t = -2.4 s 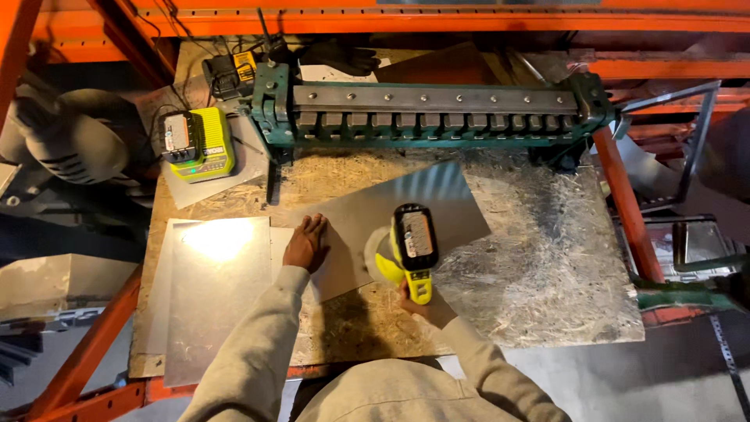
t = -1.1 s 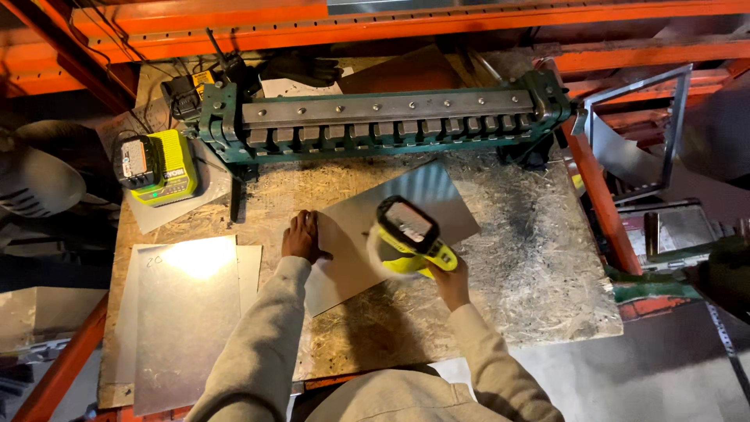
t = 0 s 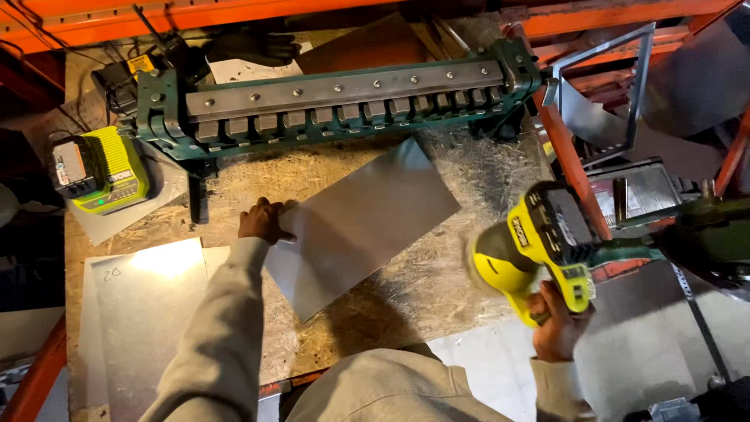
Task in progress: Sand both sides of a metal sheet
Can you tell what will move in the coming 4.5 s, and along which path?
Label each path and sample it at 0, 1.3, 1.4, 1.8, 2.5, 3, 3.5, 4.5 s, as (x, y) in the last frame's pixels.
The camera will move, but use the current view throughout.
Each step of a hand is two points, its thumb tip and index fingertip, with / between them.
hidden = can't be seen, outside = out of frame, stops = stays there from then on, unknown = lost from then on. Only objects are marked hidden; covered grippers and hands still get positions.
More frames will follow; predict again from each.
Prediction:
yellow-green cordless sander: (537, 249) (500, 241) (489, 239) (481, 235) (464, 216) (500, 234) (567, 292) (490, 256)
long rectangular metal sheet: (359, 229) (374, 240) (373, 240) (372, 238) (371, 228) (377, 226) (374, 231) (377, 277)
left hand: (295, 241)/(292, 201) (315, 302)/(313, 290) (310, 300)/(310, 289) (304, 298)/(305, 276) (308, 289)/(307, 276) (367, 205)/(354, 180) (386, 224)/(380, 182) (335, 276)/(321, 247)
right hand: (543, 286)/(550, 287) (505, 264)/(509, 281) (494, 255)/(497, 276) (485, 261)/(486, 269) (473, 235)/(474, 249) (511, 252)/(528, 270) (577, 325)/(578, 338) (512, 282)/(510, 298)

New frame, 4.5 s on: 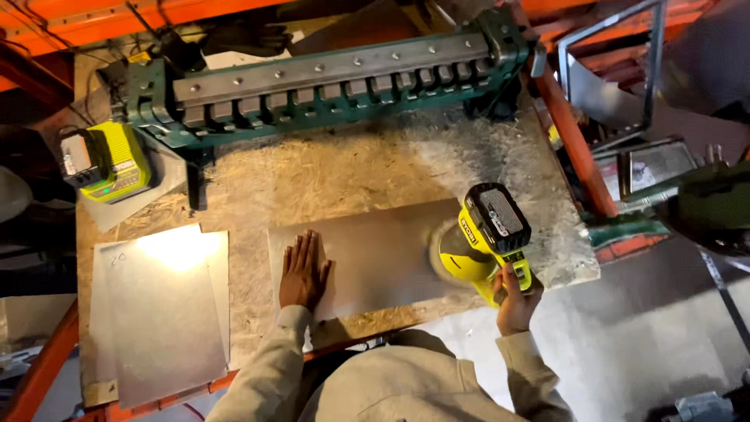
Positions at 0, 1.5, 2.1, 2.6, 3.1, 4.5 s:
yellow-green cordless sander: (484, 238) (425, 205) (436, 227) (452, 257) (437, 262) (365, 224)
long rectangular metal sheet: (373, 263) (354, 263) (352, 263) (357, 266) (356, 262) (357, 258)
left hand: (331, 262)/(316, 234) (316, 276)/(294, 247) (312, 276)/(291, 248) stops
right hand: (507, 263)/(505, 280) (445, 220)/(443, 235) (453, 246)/(453, 260) (463, 287)/(459, 293) (444, 293)/(446, 296) (383, 245)/(377, 268)

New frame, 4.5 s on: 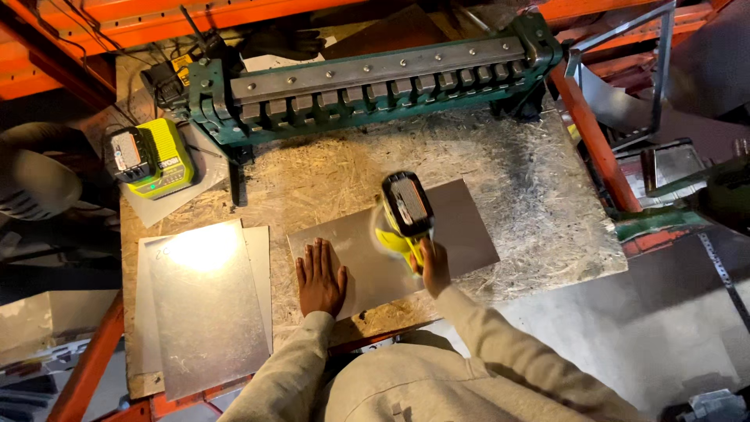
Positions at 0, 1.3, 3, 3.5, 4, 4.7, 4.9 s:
yellow-green cordless sander: (402, 217) (378, 219) (327, 247) (320, 246) (294, 222) (307, 242) (313, 242)
long rectangular metal sheet: (393, 251) (393, 249) (391, 250) (371, 244) (381, 246) stops
left hand: (346, 268)/(326, 241) (331, 270)/(321, 244) (368, 292)/(395, 278) (378, 269)/(395, 241) (418, 278)/(420, 245) stops
right hand: (421, 237)/(413, 260) (385, 239)/(381, 267) (339, 268)/(343, 294) (331, 268)/(335, 295) (312, 237)/(320, 264) (323, 264)/(333, 284) (328, 271)/(338, 284)

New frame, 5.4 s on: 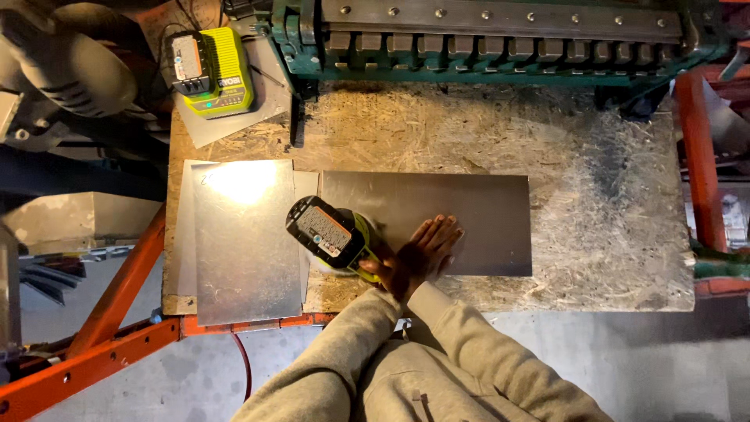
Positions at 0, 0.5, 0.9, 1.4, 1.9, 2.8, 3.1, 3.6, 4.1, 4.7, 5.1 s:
yellow-green cordless sander: (335, 238) (348, 226) (371, 203) (400, 237) (411, 260) (443, 219) (438, 254) (479, 263) (470, 236) (501, 284) (507, 234)
long rectangular metal sheet: (424, 223) (428, 231) (430, 232) (427, 244) (434, 248) stops
left hand: (452, 261)/(463, 233) (448, 303)/(453, 286) (351, 267)/(359, 259) (334, 253)/(340, 223) (348, 239)/(345, 211) (369, 234)/(358, 208) (372, 231)/(361, 206) (375, 230)/(365, 204) stops
right hand: (363, 250)/(365, 251) (375, 245)/(374, 249) (393, 227)/(391, 242) (417, 272)/(408, 281) (427, 293)/(418, 302) (456, 251)/(439, 269) (447, 290)/(434, 304) (481, 300)/(463, 312) (472, 268)/(457, 279) (501, 327)/(483, 337) (513, 267)/(490, 276)

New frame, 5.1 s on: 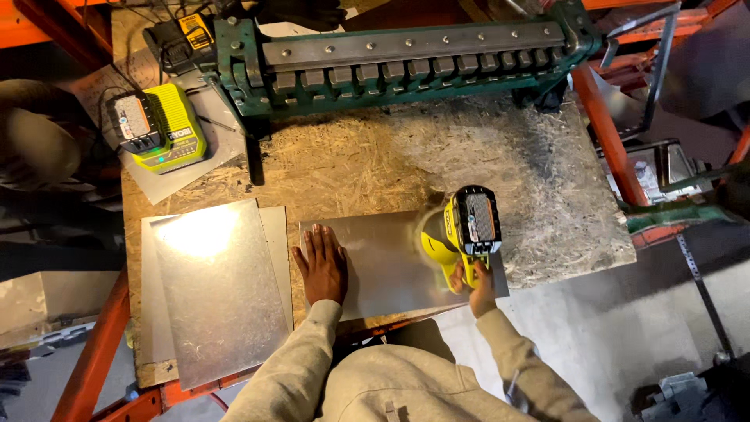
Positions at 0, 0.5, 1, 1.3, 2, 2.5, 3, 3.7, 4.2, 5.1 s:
yellow-green cordless sander: (464, 231) (463, 247) (502, 240) (489, 213) (507, 247) (515, 201) (506, 225) (522, 219) (502, 213) (505, 197)
long rectangular metal sheet: (402, 260) (401, 255) (399, 252) (399, 253) (400, 247) (406, 242) (402, 239) (399, 242) (400, 238) (403, 237)
left hand: (342, 248)/(326, 227) (338, 243)/(322, 223) (338, 242)/(322, 220) (337, 242)/(322, 221) (338, 239)/(323, 216) (341, 236)/(324, 213) (341, 234)/(323, 211) (344, 262)/(323, 235) (345, 256)/(325, 233) (348, 252)/(328, 229)
right hand: (477, 259)/(459, 273) (472, 278)/(459, 295) (518, 266)/(496, 281) (498, 238)/(482, 246) (526, 274)/(507, 286) (528, 223)/(509, 237) (520, 254)/(505, 263) (535, 242)/(517, 257) (513, 239)/(501, 249) (513, 222)/(502, 232)

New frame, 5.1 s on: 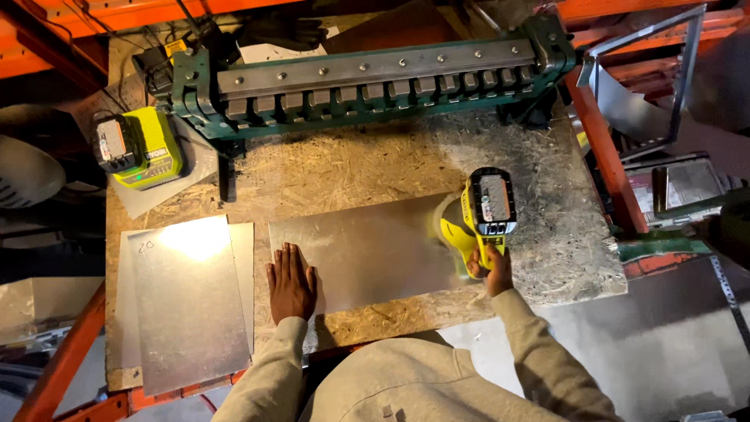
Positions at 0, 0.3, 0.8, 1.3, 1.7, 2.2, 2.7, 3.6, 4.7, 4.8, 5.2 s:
yellow-green cordless sander: (480, 216) (464, 240) (492, 223) (446, 222) (475, 245) (445, 209) (436, 264) (404, 237) (390, 222) (388, 241) (445, 238)
right hand: (487, 242)/(477, 252) (473, 272)/(466, 282) (500, 248)/(488, 257) (458, 254)/(449, 271) (484, 276)/(472, 291) (450, 239)/(443, 243) (453, 291)/(450, 312) (414, 268)/(409, 274) (400, 250)/(395, 266) (401, 270)/(397, 285) (457, 267)/(446, 282)

